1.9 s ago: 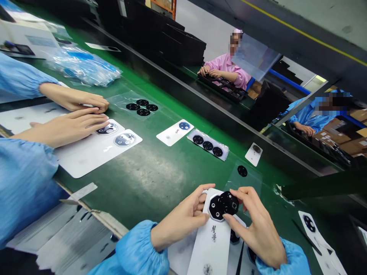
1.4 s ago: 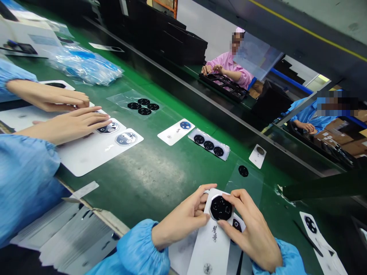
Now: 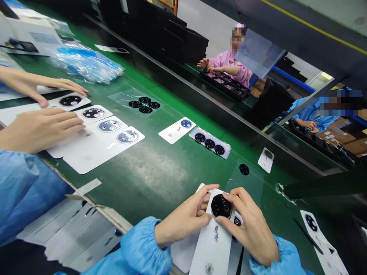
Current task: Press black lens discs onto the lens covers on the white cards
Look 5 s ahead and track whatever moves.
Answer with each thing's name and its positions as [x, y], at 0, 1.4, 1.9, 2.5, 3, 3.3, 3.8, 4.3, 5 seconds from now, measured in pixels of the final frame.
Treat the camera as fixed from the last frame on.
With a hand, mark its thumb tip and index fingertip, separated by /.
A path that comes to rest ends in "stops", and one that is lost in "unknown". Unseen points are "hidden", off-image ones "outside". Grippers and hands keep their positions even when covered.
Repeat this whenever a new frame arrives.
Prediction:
left hand: [216, 219]/[222, 188] [217, 218]/[222, 188] [219, 215]/[222, 186] [220, 217]/[223, 187] [220, 217]/[223, 187] [219, 213]/[223, 187] [218, 202]/[220, 185] [217, 200]/[218, 184] [218, 204]/[218, 184]
right hand: [222, 214]/[221, 199] [224, 218]/[223, 201] [227, 217]/[226, 200] [226, 218]/[225, 200] [225, 217]/[225, 200] [225, 218]/[223, 201] [221, 216]/[223, 201] [231, 216]/[226, 205] [230, 218]/[225, 208]

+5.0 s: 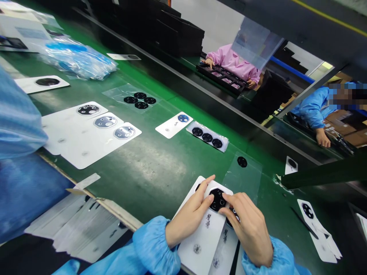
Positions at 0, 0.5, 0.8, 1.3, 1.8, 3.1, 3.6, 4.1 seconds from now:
white card with lens cover: hidden hidden hidden hidden hidden hidden [309, 175] [271, 148]
black lens disc: hidden hidden hidden hidden hidden hidden [306, 155] [271, 142]
left hand: [214, 194]/[215, 176] [213, 192]/[215, 176] [214, 191]/[216, 176] [215, 190]/[215, 176] [226, 212]/[217, 180] [236, 203]/[222, 203] [234, 213]/[237, 188] [228, 229]/[247, 199]
right hand: [226, 206]/[221, 198] [225, 205]/[222, 198] [225, 206]/[223, 199] [233, 205]/[234, 193] [235, 212]/[232, 202] [234, 203]/[240, 214] [278, 172]/[279, 171] [264, 148]/[265, 148]

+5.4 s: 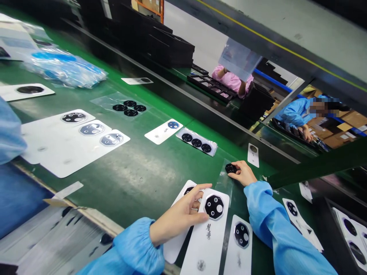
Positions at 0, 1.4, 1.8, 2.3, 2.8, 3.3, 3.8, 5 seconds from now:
black lens disc: [231, 169] [235, 182] [215, 200] [212, 201] [213, 202] [213, 204] [210, 203] [209, 199]
left hand: [211, 217]/[212, 187] [211, 211]/[209, 185] [209, 208]/[212, 185] [209, 210]/[214, 186] [209, 210]/[214, 186] [210, 200]/[213, 186] [209, 198]/[212, 185] [208, 194]/[210, 183]
right hand: [229, 174]/[230, 165] [236, 191]/[235, 178] [219, 213]/[217, 195] [217, 214]/[214, 195] [217, 215]/[214, 196] [215, 216]/[213, 197] [220, 217]/[218, 200] [231, 209]/[229, 193]

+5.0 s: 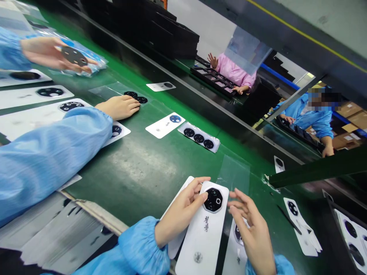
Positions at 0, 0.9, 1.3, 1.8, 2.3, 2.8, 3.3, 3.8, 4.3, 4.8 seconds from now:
white card with lens cover: [205, 228] [204, 233] [204, 232] [204, 237] [213, 255] [212, 229] [257, 144] [252, 141] stops
black lens disc: [213, 199] [212, 203] [213, 202] [216, 208] [221, 224] [212, 198] [256, 137] [251, 137] stops
left hand: [210, 192]/[213, 180] [211, 193]/[212, 181] [216, 207]/[210, 180] [214, 209]/[209, 179] [217, 197]/[213, 198] [208, 178]/[204, 181] [180, 198]/[198, 178] [193, 178]/[201, 164] [210, 151]/[212, 145] [215, 148]/[217, 143]
right hand: [233, 208]/[232, 191] [226, 205]/[218, 201] [225, 205]/[219, 202] [224, 209]/[220, 209] [222, 201]/[225, 212] [218, 215]/[218, 218] [254, 144]/[253, 145] [234, 142]/[234, 141] [214, 147]/[214, 149] [213, 148]/[212, 148]

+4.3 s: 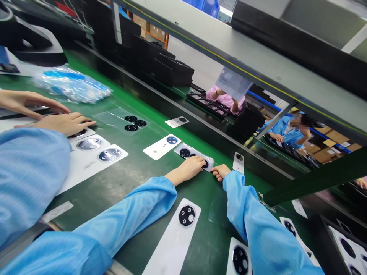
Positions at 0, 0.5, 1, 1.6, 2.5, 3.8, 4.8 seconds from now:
clear film sheet of black discs: [194, 158] [195, 158] [196, 158] [194, 150] [227, 176] [225, 194] [224, 195]
black lens disc: hidden hidden hidden hidden [235, 178] [231, 193] [230, 194]
left hand: [206, 171]/[208, 165] [210, 167]/[212, 162] [213, 166]/[216, 162] [204, 138]/[206, 144] [226, 152]/[224, 153] [226, 169]/[226, 168] [225, 169]/[225, 165]
right hand: [209, 166]/[209, 168] [208, 167]/[207, 168] [209, 170]/[210, 167] [211, 159]/[211, 142] [238, 165]/[239, 162] [223, 170]/[221, 171] [223, 171]/[222, 170]

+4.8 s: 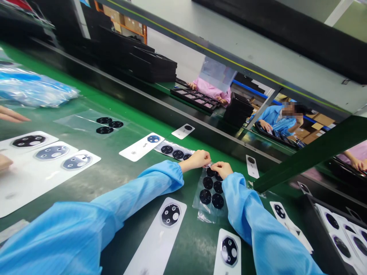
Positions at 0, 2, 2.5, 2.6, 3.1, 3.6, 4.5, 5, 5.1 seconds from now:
clear film sheet of black discs: [212, 189] [220, 186] [217, 185] stops
left hand: [213, 162]/[212, 159] [217, 175]/[221, 170] [187, 192]/[197, 180] [172, 204]/[186, 186] [156, 231]/[180, 193] [154, 231]/[174, 206] [158, 230]/[175, 204] [156, 231]/[172, 206] [156, 232]/[172, 206]

